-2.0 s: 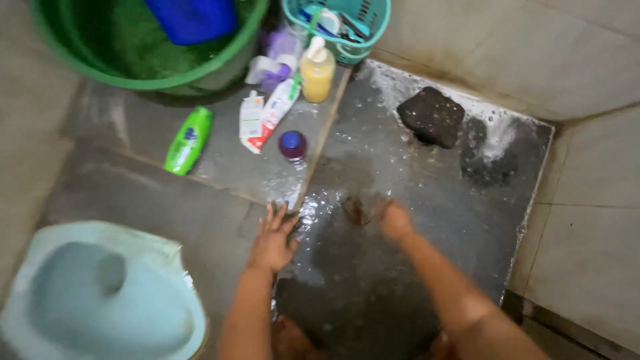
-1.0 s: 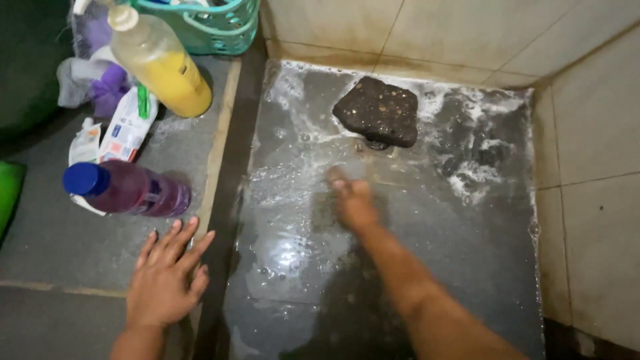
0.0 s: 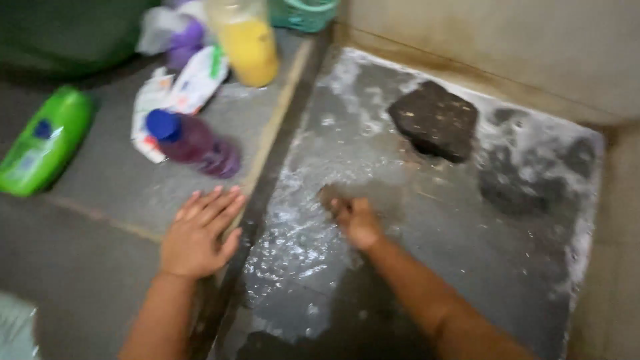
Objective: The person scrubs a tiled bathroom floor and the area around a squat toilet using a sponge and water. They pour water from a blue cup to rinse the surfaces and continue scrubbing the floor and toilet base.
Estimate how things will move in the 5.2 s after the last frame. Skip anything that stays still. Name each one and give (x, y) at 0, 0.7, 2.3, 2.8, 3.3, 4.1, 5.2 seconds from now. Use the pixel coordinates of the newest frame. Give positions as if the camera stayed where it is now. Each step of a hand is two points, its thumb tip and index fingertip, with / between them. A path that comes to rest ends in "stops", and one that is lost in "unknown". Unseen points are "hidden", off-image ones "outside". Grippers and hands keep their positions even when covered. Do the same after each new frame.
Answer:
brown scrubbing block: (333, 200) (265, 305) (376, 317) (385, 263) (382, 200) (472, 197) (366, 162)
left hand: (239, 228)/(244, 194) (247, 230)/(247, 194) (311, 291)/(323, 258) (335, 305)/(339, 252) stops
right hand: (342, 204)/(339, 197) (262, 296)/(268, 289) (388, 320)/(385, 328) (394, 281)/(396, 266) (404, 212)/(393, 211) (468, 207)/(470, 209) (376, 176)/(375, 167)

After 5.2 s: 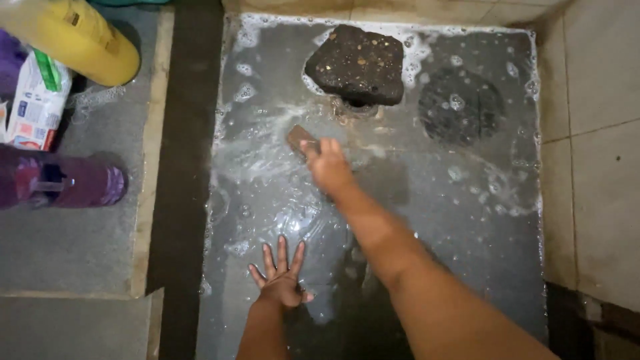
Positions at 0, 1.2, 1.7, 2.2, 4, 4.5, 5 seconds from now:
brown scrubbing block: (302, 142) (401, 172) (340, 209) (328, 111) (312, 181) (332, 244) (365, 272)
right hand: (317, 154)/(313, 145) (408, 169)/(403, 174) (358, 217)/(346, 206) (323, 119)/(332, 120) (326, 181)/(319, 177) (344, 249)/(342, 249) (376, 269)/(381, 288)

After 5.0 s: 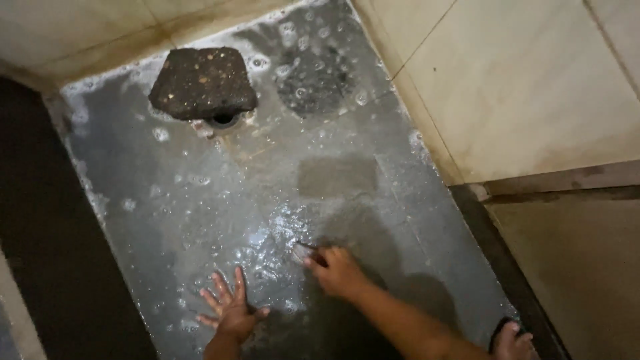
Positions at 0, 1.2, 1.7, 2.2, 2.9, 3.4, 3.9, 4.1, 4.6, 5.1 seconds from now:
brown scrubbing block: (306, 254) (363, 218) (292, 255) (273, 229) (281, 243) (313, 250) (288, 305) (310, 206) (245, 241) (219, 239)
left hand: (267, 310)/(233, 265) (312, 305)/(266, 269) (312, 312)/(269, 273) (311, 312)/(267, 274) (312, 307)/(269, 271) (312, 307)/(271, 270) outside outside outside outside
right hand: (312, 246)/(327, 259) (379, 237)/(374, 228) (309, 244)/(314, 248) (301, 229)/(288, 225) (297, 240)/(288, 239) (330, 260)/(324, 250) (300, 304)/(299, 297) (314, 229)/(316, 223) (264, 261)/(263, 254) (247, 245)/(245, 245)

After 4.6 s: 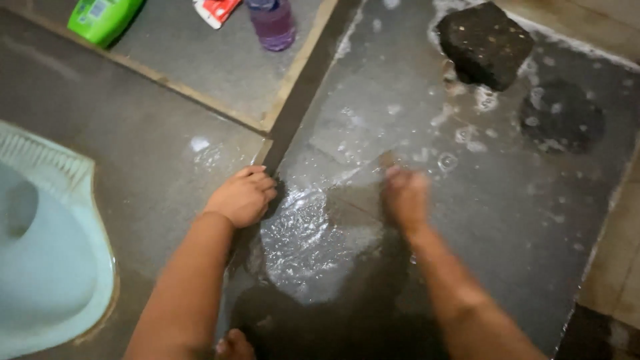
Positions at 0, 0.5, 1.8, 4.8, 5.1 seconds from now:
brown scrubbing block: (390, 165) (378, 145) (399, 170) (382, 202) (536, 180)
left hand: (270, 204)/(267, 199) (270, 205)/(266, 202) (257, 193)/(270, 182) (266, 187)/(273, 176) (263, 190)/(274, 177)
right hand: (386, 190)/(389, 186) (390, 168)/(386, 167) (415, 184)/(417, 179) (401, 202)/(398, 210) (512, 182)/(521, 179)

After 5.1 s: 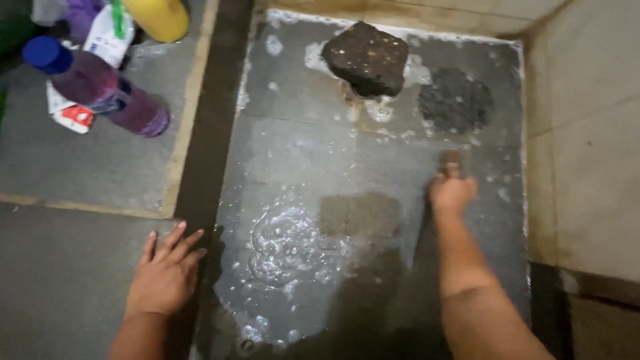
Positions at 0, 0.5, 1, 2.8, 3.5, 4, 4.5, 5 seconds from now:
brown scrubbing block: (451, 165) (341, 159) (267, 176) (399, 173) (365, 258) (342, 276) (296, 282) (277, 266)
left hand: (195, 269)/(205, 250) (192, 270)/(203, 256) (191, 273)/(202, 258) (191, 269)/(202, 253) (195, 272)/(202, 254) (199, 268)/(203, 250) (203, 269)/(208, 253) (209, 269)/(214, 257)
right hand: (433, 173)/(439, 167) (347, 166)/(345, 177) (287, 180)/(279, 171) (391, 189)/(396, 187) (381, 264)/(384, 261) (355, 283)/(351, 273) (304, 280)/(315, 272) (290, 275)/(292, 267)

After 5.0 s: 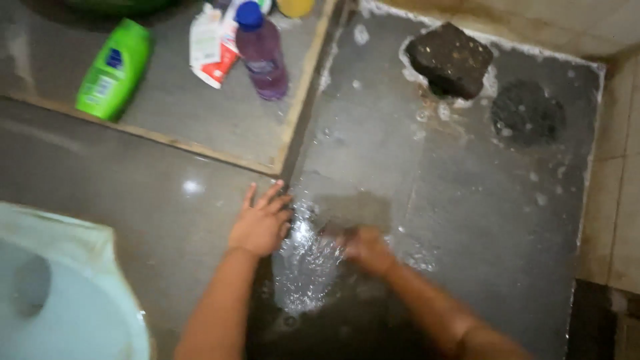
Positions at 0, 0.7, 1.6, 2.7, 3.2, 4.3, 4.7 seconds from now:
brown scrubbing block: (335, 238) (348, 154) (312, 186) outside outside (227, 223) (227, 223)
left hand: (286, 226)/(290, 217) (284, 234)/(287, 221) (253, 286)/(230, 268) outside outside outside outside
right hand: (346, 247)/(348, 241) (356, 171)/(356, 150) (327, 198)/(306, 198) outside outside (253, 137)/(283, 98) (252, 60)/(285, 19)

